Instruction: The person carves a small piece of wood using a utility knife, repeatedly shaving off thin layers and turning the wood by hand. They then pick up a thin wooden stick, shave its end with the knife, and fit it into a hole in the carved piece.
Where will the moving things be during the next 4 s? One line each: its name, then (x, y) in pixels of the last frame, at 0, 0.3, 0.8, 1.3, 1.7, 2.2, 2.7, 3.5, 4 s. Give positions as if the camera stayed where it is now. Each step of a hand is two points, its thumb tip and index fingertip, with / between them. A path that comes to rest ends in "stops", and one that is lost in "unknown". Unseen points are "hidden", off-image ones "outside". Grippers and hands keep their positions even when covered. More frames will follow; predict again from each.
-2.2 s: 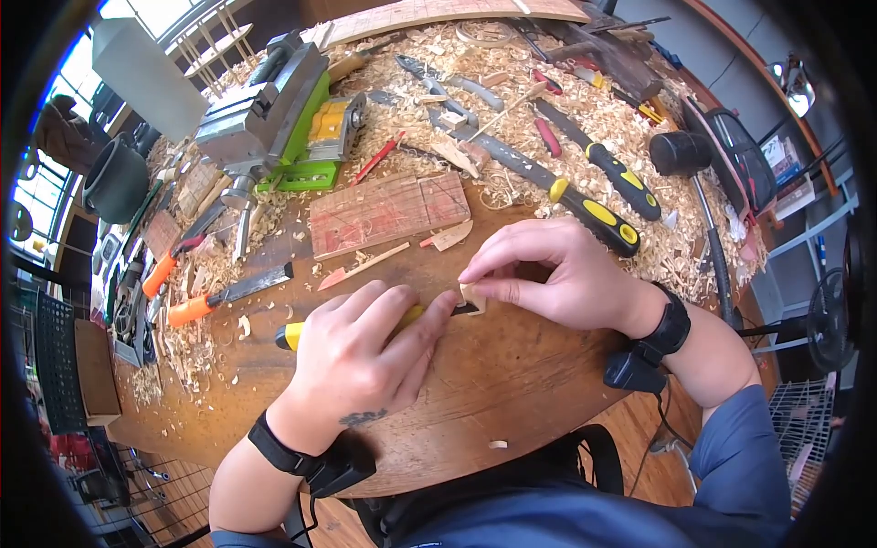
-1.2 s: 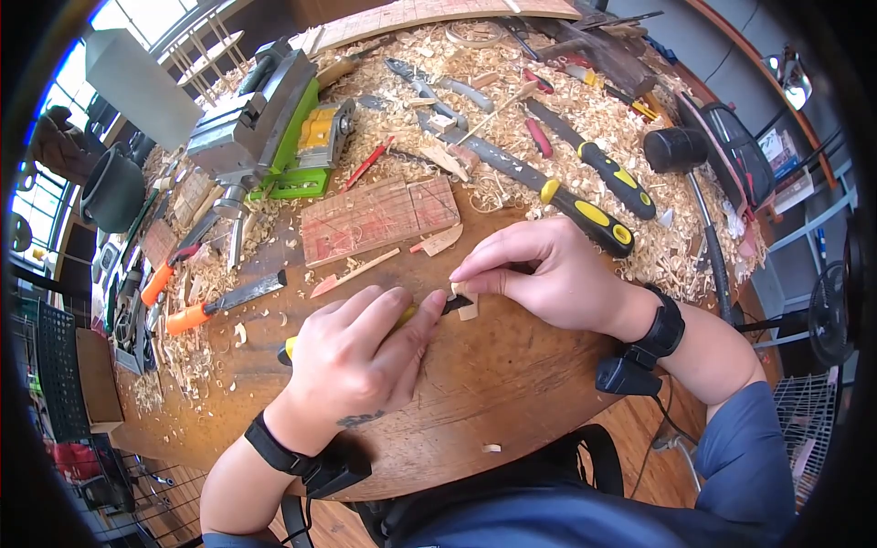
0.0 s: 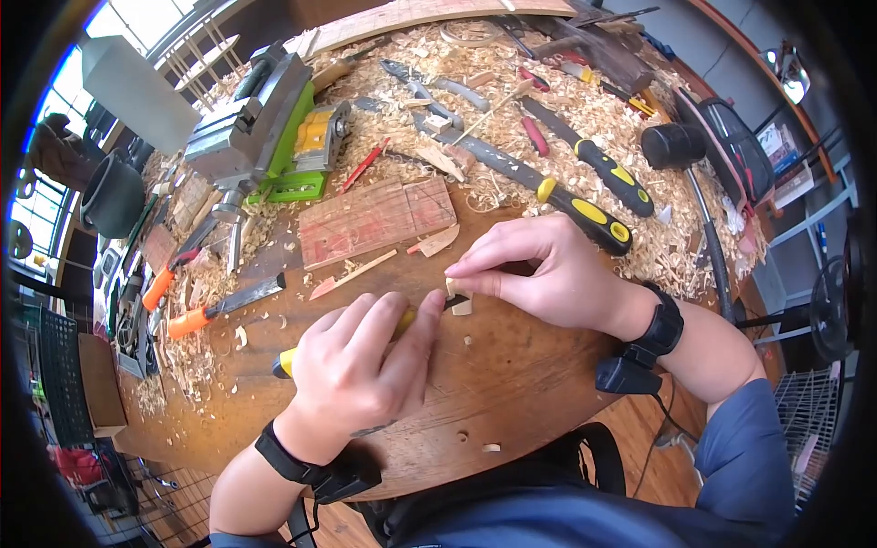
yellow and black utility knife: (396, 325) (401, 320) (395, 343) (403, 323) (396, 344) (385, 320) (397, 327) stops
left hand: (417, 331)/(436, 298) (417, 326)/(438, 290) (431, 342)/(446, 315) (414, 327)/(438, 290) (439, 330)/(441, 320) (404, 326)/(429, 289) (417, 331)/(440, 306) (416, 336)/(441, 300) (411, 331)/(436, 291)

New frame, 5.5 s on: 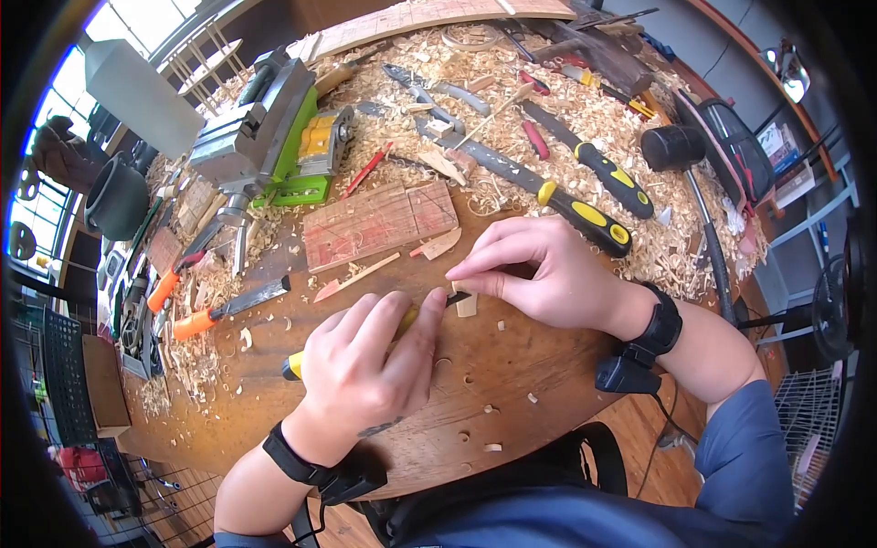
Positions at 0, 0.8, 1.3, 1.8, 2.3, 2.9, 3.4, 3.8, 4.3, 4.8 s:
yellow and black utility knife: (400, 323) (397, 335) (401, 324) (401, 343) (395, 347) (402, 334) (396, 323) (399, 328) (397, 342) (399, 318)
left hand: (415, 332)/(440, 293) (429, 338)/(449, 304) (421, 331)/(442, 292) (435, 337)/(452, 308) (424, 347)/(448, 305) (421, 339)/(444, 296) (420, 329)/(441, 294) (422, 339)/(446, 305) (425, 351)/(448, 317) (421, 322)/(442, 290)

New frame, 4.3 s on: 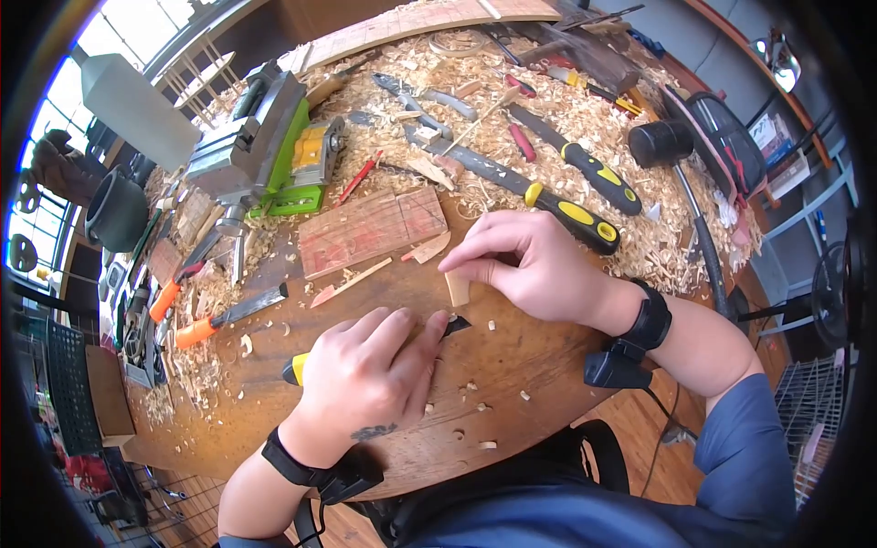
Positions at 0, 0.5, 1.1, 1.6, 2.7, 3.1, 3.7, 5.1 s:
yellow and black utility knife: (391, 344) (392, 320) (341, 309) (330, 311) (332, 312) (335, 319) (347, 334) (357, 324)
small carved wood piece: (458, 288) (456, 289) (469, 236) (482, 200) (454, 285) (459, 279) (464, 273) (463, 256)
left hand: (418, 352)/(439, 318) (414, 324)/(431, 292) (358, 311)/(366, 271) (337, 310)/(338, 269) (348, 314)/(347, 273) (365, 326)/(369, 284) (383, 335)/(390, 301) (366, 340)/(368, 273)
right hand: (459, 274)/(446, 266) (456, 277)/(444, 269) (478, 224)/(456, 213) (504, 193)/(480, 176) (465, 303)/(443, 270) (472, 300)/(452, 267) (471, 291)/(465, 267) (469, 281)/(443, 230)

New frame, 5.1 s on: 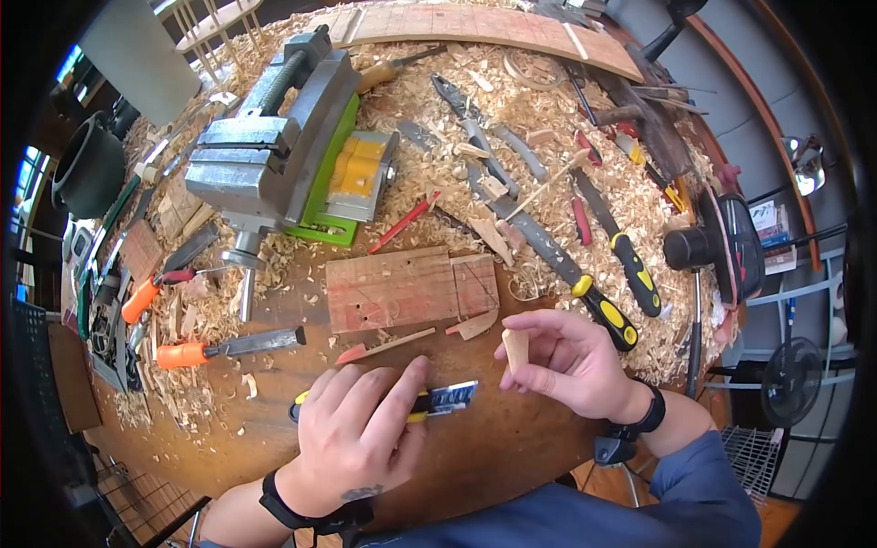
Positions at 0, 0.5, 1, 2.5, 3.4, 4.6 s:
yellow and black utility knife: (404, 406) (393, 399) (400, 412) (407, 414) (374, 390) (381, 397)
small carved wood piece: (517, 351) (497, 377) (487, 381) (482, 392) (491, 373) (478, 383)
left hand: (405, 414)/(426, 361) (407, 417)/(413, 357) (422, 428)/(429, 372) (437, 429)/(441, 376) (397, 399)/(391, 345) (402, 406)/(399, 358)
right hand: (518, 376)/(500, 315) (494, 421)/(477, 347) (486, 425)/(467, 350) (477, 430)/(454, 370) (489, 393)/(467, 333) (489, 403)/(489, 372)

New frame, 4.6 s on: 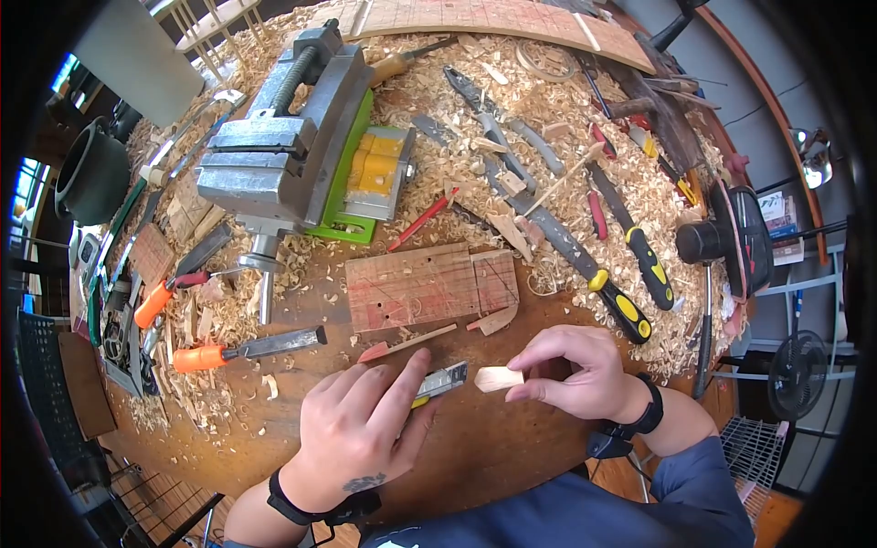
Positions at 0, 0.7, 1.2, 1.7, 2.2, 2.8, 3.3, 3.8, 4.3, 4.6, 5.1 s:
yellow and black utility knife: (404, 395) (404, 392) (403, 395) (410, 400) (401, 403) (393, 391) (391, 394) (418, 393) (423, 387) (421, 383) (416, 394)
small carved wood piece: (499, 378) (493, 388) (481, 389) (477, 401) (510, 382) (490, 368) (486, 387) (495, 377) (493, 380) (492, 378) (493, 372)
left hand: (424, 402)/(422, 356) (425, 401)/(423, 354) (425, 401)/(421, 354) (427, 405)/(424, 358) (435, 407)/(406, 374) (416, 408)/(384, 354) (385, 415)/(396, 342) (421, 400)/(436, 367) (444, 393)/(459, 372) (441, 388)/(454, 369) (444, 391)/(456, 381)
right hand: (509, 397)/(510, 367) (501, 394)/(494, 372) (501, 399)/(495, 379) (487, 412)/(480, 397) (502, 391)/(485, 378) (490, 378)/(469, 349) (496, 381)/(489, 368) (493, 370)/(488, 361) (493, 367)/(487, 358) (494, 365)/(486, 357) (494, 360)/(486, 355)

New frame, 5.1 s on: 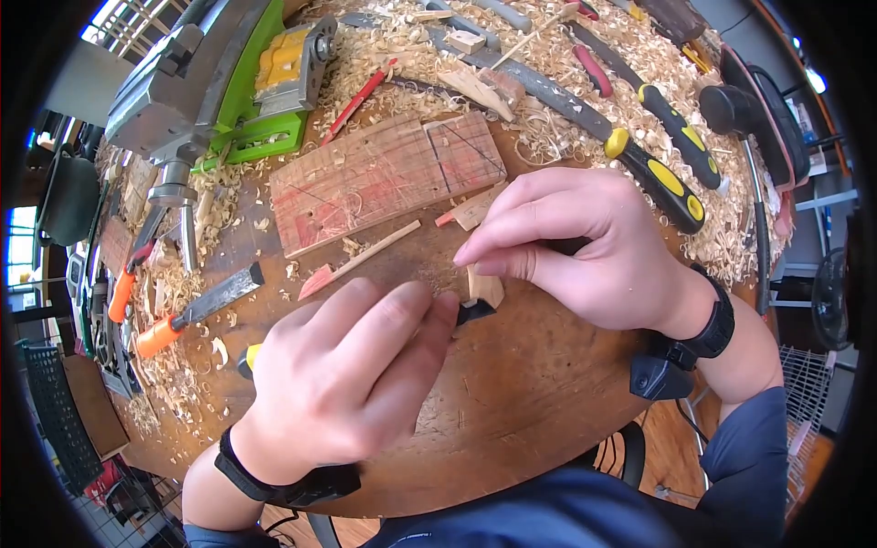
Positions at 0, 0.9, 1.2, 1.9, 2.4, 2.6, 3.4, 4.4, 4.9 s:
left hand: (420, 328)/(428, 305) (420, 334)/(432, 304) (415, 310)/(419, 300) (423, 350)/(445, 317) (421, 314)/(425, 304) (425, 347)/(447, 320) (413, 342)/(434, 309) (414, 320)/(430, 287) (420, 325)/(441, 289)

